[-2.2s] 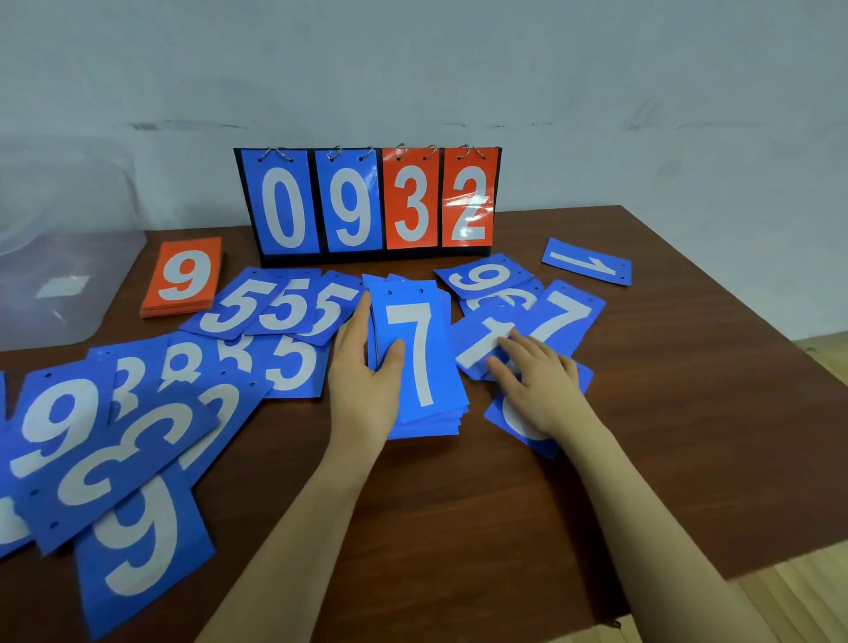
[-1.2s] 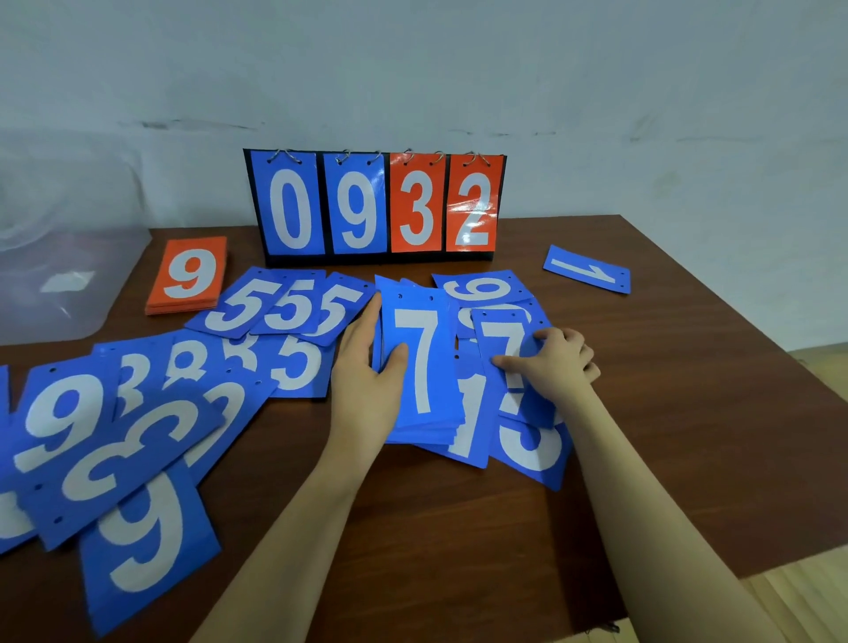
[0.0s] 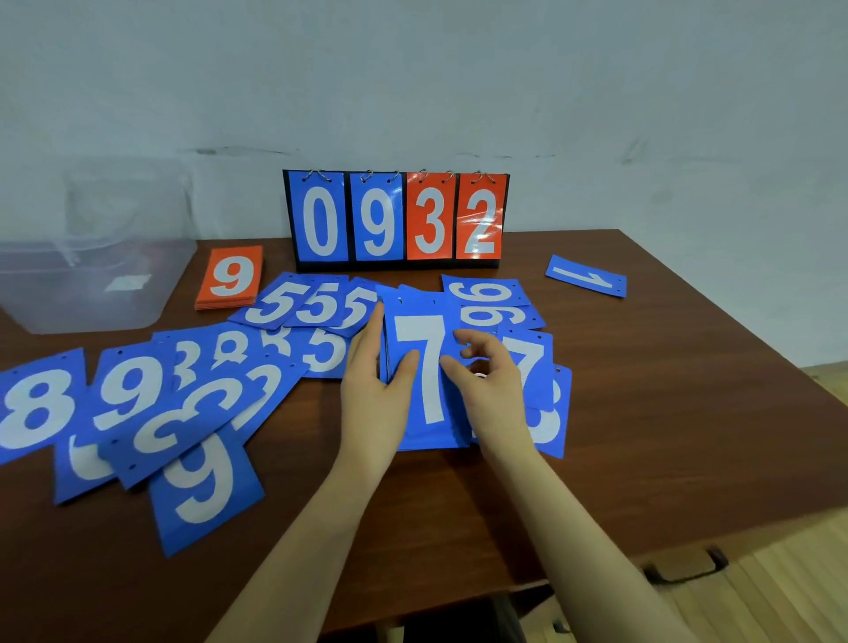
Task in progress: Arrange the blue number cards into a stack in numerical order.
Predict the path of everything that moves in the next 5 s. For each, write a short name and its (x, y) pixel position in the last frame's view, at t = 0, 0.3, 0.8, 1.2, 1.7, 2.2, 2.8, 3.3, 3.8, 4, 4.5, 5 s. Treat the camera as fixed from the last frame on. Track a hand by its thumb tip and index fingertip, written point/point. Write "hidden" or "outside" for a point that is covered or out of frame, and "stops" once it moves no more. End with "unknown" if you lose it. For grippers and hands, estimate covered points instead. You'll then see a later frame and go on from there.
stack of blue number cards: (424, 373) (397, 371) (383, 362) (368, 367) (412, 366) (431, 372) (436, 371) (426, 360) (431, 371) (433, 378) (454, 381) (426, 379)
blue card 7: (425, 371) (396, 368) (382, 360) (367, 366) hidden hidden hidden hidden hidden hidden hidden hidden
blue card 7: (526, 369) (526, 369) (526, 369) (526, 369) (526, 369) (517, 365) (524, 359) (476, 342) (435, 371) (437, 380) (457, 381) (429, 380)
blue card 1: (471, 396) (470, 395) (470, 395) (473, 361) (420, 365) (434, 375) (439, 375) (424, 360) hidden hidden hidden hidden
blue card 3: (549, 416) (549, 416) (549, 416) (549, 416) (549, 416) (549, 416) (549, 416) (549, 416) (549, 416) (541, 399) (547, 395) (515, 375)
left hand: (411, 348)/(375, 299) (382, 348)/(345, 300) (364, 341)/(329, 296) (352, 342)/(319, 293) (401, 336)/(366, 285) (413, 348)/(389, 302) (420, 346)/(395, 301) (414, 335)/(391, 290) (410, 345)/(378, 297) (415, 351)/(388, 304) (436, 354)/(414, 306) (406, 350)/(385, 303)
right hand: (445, 354)/(452, 332) (476, 363)/(497, 342) (474, 372)/(486, 343) (495, 314)/(508, 287) (434, 311)/(443, 291) (517, 352)/(550, 334) (516, 354)/(533, 326) (471, 336)/(495, 290) (449, 359)/(460, 308) (521, 366)/(536, 343) (533, 386)/(565, 351) (547, 321)/(553, 311)

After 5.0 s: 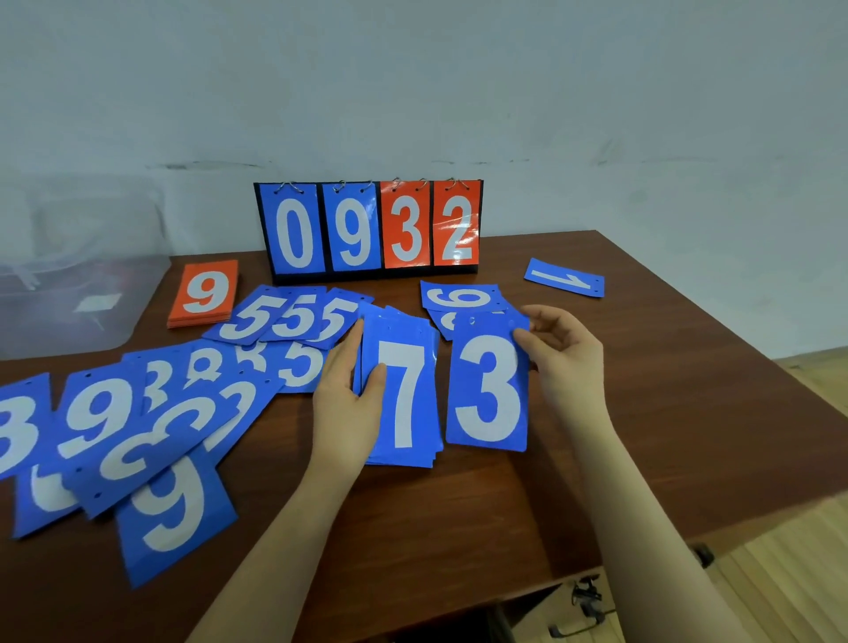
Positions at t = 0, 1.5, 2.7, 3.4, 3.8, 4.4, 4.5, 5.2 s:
stack of blue number cards: (400, 390) (380, 397) (385, 373) (363, 345) (354, 355) (363, 351) (358, 348) (385, 367)
blue card 3: (488, 382) (365, 402) (344, 411) hidden hidden hidden hidden hidden
blue card 3: hidden (460, 406) (400, 353) (359, 330) (346, 344) (355, 336) (351, 333) hidden
blue card 9: (460, 296) (460, 296) (460, 296) (447, 295) (431, 369) (442, 374) (440, 371) (393, 365)
blue card 6: (453, 321) (453, 321) (453, 321) (467, 310) (463, 353) (471, 378) stops
left hand: (379, 361)/(355, 314) (356, 369)/(325, 327) (369, 344)/(340, 301) (350, 329)/(315, 289) (337, 337)/(297, 294) (350, 335)/(315, 290) (347, 333)/(314, 288) (368, 342)/(349, 301)
right hand: (519, 326)/(525, 315) (458, 391)/(480, 368) (427, 331)/(435, 317) (429, 325)/(433, 312) (450, 381)/(445, 385) (440, 352)/(457, 330) (450, 339)/(452, 321) (413, 321)/(419, 306)

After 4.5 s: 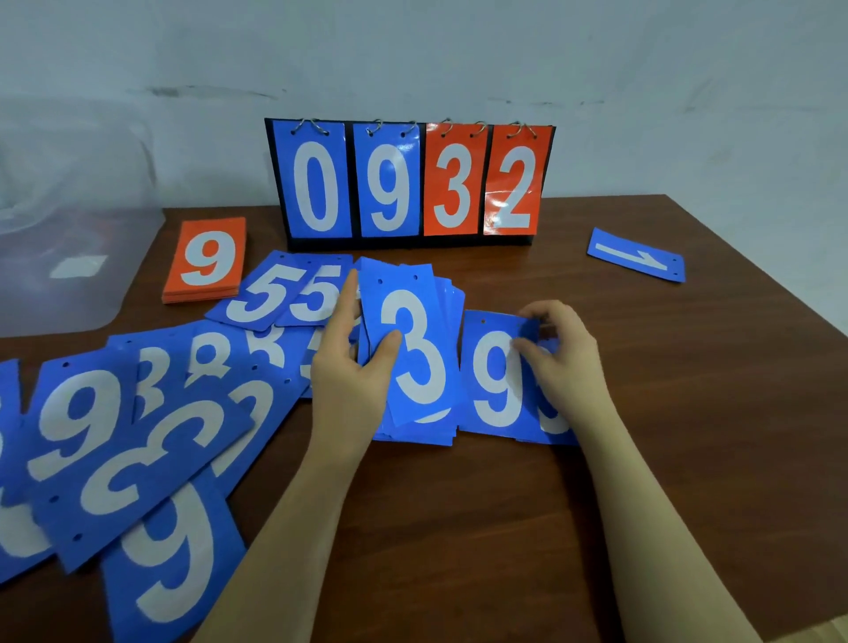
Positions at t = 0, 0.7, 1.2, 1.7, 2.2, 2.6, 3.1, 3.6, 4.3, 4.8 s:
stack of blue number cards: (409, 353) (441, 378) (438, 378) (415, 359) (459, 370) (526, 305) (513, 287) (462, 374) (427, 372) (342, 406)
blue card 9: (498, 375) (452, 375) (444, 378) (420, 365) hidden hidden hidden hidden hidden hidden
blue card 6: (551, 408) (551, 408) (541, 389) (537, 397) (474, 379) (543, 302) (527, 276) (479, 374) (436, 372) (290, 424)
blue card 1: (636, 256) (636, 256) (636, 256) (636, 256) (636, 256) (636, 256) (614, 262) (542, 371) (528, 370) (374, 391)
left hand: (395, 332)/(355, 272) (421, 345)/(398, 290) (417, 348)/(390, 294) (392, 324)/(352, 266) (436, 326)/(394, 264) (517, 270)/(484, 223) (501, 255)/(471, 216) (444, 338)/(409, 291) (409, 341)/(374, 287) (304, 373)/(258, 312)
right hand: (513, 337)/(518, 316) (475, 317)/(483, 298) (527, 364)/(550, 331) (548, 324)/(546, 304) (505, 292)/(510, 282) (611, 258)/(609, 248) (586, 272)/(582, 267) (544, 387)/(546, 391) (546, 330)/(553, 314) (387, 330)/(397, 306)

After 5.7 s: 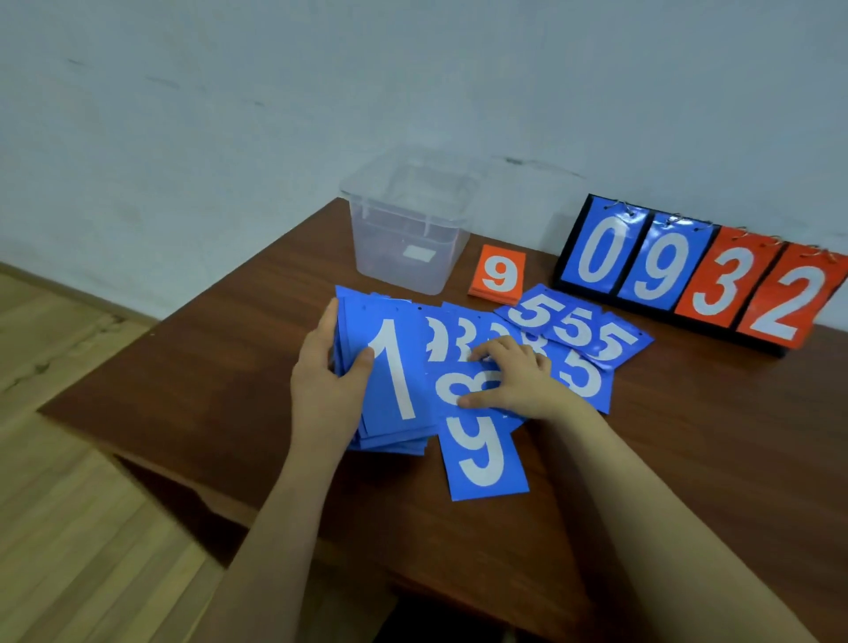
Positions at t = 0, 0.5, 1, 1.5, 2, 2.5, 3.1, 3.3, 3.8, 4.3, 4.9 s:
stack of blue number cards: (390, 371) (434, 370) (483, 374) (406, 373) (403, 379) (452, 381) (512, 392) (516, 373) (533, 368) (541, 382) (544, 380)
blue card 1: (392, 367) (438, 367) hidden hidden hidden hidden hidden hidden hidden hidden hidden
blue card 3: (474, 390) (528, 370) (480, 356) (402, 356) (402, 364) (448, 366) hidden hidden hidden hidden hidden
blue card 9: (480, 451) (480, 451) (480, 451) (480, 444) (493, 430) (558, 381) (518, 394) (522, 372) (540, 368) (549, 382) (552, 383)
blue card 5: (616, 342) (616, 342) (616, 342) (616, 342) (616, 342) (616, 342) (616, 342) (616, 342) (605, 381) (606, 413) (648, 370)
left hand: (369, 342)/(332, 294) (417, 341)/(387, 293) (462, 343)/(429, 301) (382, 354)/(345, 309) (378, 358)/(340, 317) (431, 356)/(399, 310) (502, 365)/(478, 323) (502, 346)/(480, 308) (519, 342)/(510, 309) (526, 356)/(506, 319) (532, 356)/(512, 308)
right hand: (457, 398)/(469, 363) (544, 348)/(543, 331) (513, 352)/(519, 330) (481, 408)/(500, 371) (483, 407)/(500, 380) (578, 334)/(595, 311) (542, 349)/(554, 331) (597, 346)/(601, 337) (616, 399)/(608, 403) (595, 388)/(626, 376) (689, 338)/(713, 330)

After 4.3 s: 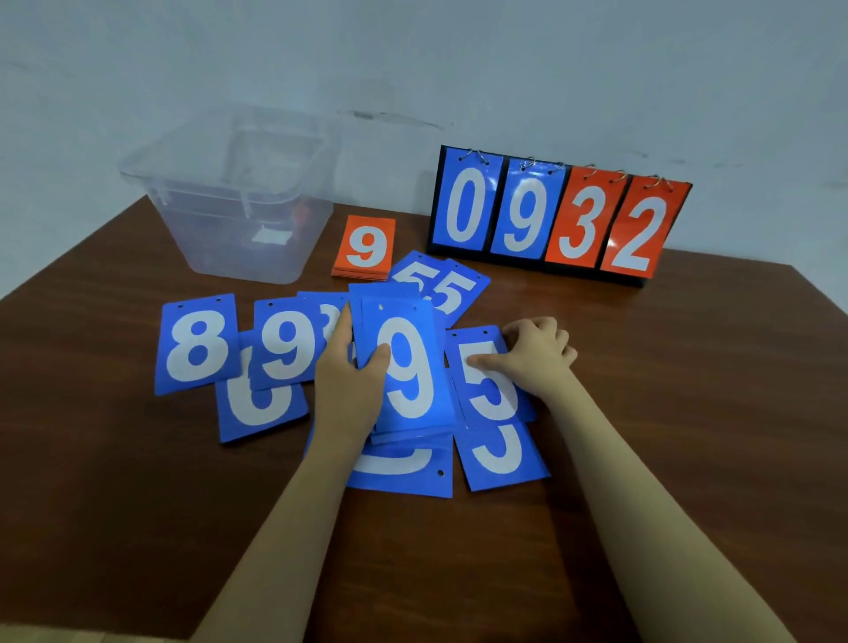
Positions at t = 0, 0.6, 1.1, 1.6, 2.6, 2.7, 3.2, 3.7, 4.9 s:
stack of blue number cards: (404, 366) (402, 366) (436, 382) (391, 392) (413, 371) (404, 350) (376, 334) (423, 368) (402, 357)
blue card 5: (489, 377) (512, 331) (445, 374) (394, 388) hidden hidden hidden hidden hidden
blue card 5: (498, 447) (498, 447) (498, 447) (493, 433) (420, 370) (406, 343) (375, 324) (431, 363) (407, 351)
blue card 5: (453, 290) (453, 290) (453, 290) (453, 290) (453, 290) (453, 290) (460, 312) (500, 376) (495, 372)
left hand: (382, 342)/(356, 303) (384, 342)/(355, 291) (416, 352)/(380, 301) (369, 369)/(330, 315) (394, 340)/(359, 289) (379, 323)/(341, 276) (350, 312)/(316, 267) (400, 344)/(369, 298) (381, 333)/(352, 285)
right hand: (467, 357)/(501, 336) (535, 294)/(557, 281) (450, 332)/(477, 309) (469, 404)/(494, 361) (445, 300)/(450, 287) (454, 284)/(455, 275) (457, 317)/(450, 311) (503, 359)/(513, 328) (506, 335)/(508, 311)

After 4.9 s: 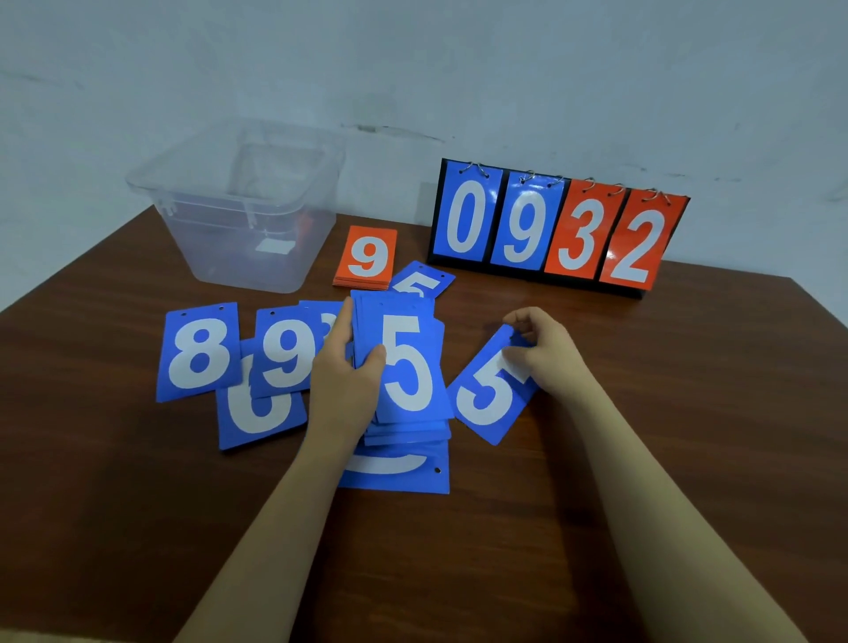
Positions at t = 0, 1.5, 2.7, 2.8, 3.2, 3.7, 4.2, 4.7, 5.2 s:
stack of blue number cards: (401, 367) (363, 363) (391, 380) (399, 384) (371, 386) (353, 384) (363, 381) (396, 408) (306, 424)
blue card 5: (494, 383) (355, 348) (395, 373) (387, 356) hidden hidden hidden hidden hidden
blue card 5: (419, 284) (438, 330) (470, 351) (442, 361) (375, 376) (352, 375) (366, 368) hidden hidden
blue card 8: hidden hidden hidden hidden (444, 376) (432, 373) (474, 353) (402, 405) (296, 418)
blue card 0: (390, 464) (390, 464) (390, 464) (390, 464) (390, 464) (390, 464) (390, 464) (395, 453) (400, 442)
left hand: (381, 343)/(352, 295) (336, 346)/(305, 299) (368, 363)/(336, 309) (373, 364)/(344, 314) (344, 369)/(307, 319) (320, 363)/(284, 318) (337, 364)/(305, 310) (363, 381)/(339, 328) (276, 400)/(229, 343)
right hand: (506, 346)/(508, 322) (449, 346)/(439, 341) (511, 308)/(516, 294) (485, 312)/(488, 295) (442, 317)/(449, 290) (440, 369)/(476, 343) (518, 313)/(530, 288) (435, 342)/(438, 318) (397, 446)/(422, 405)

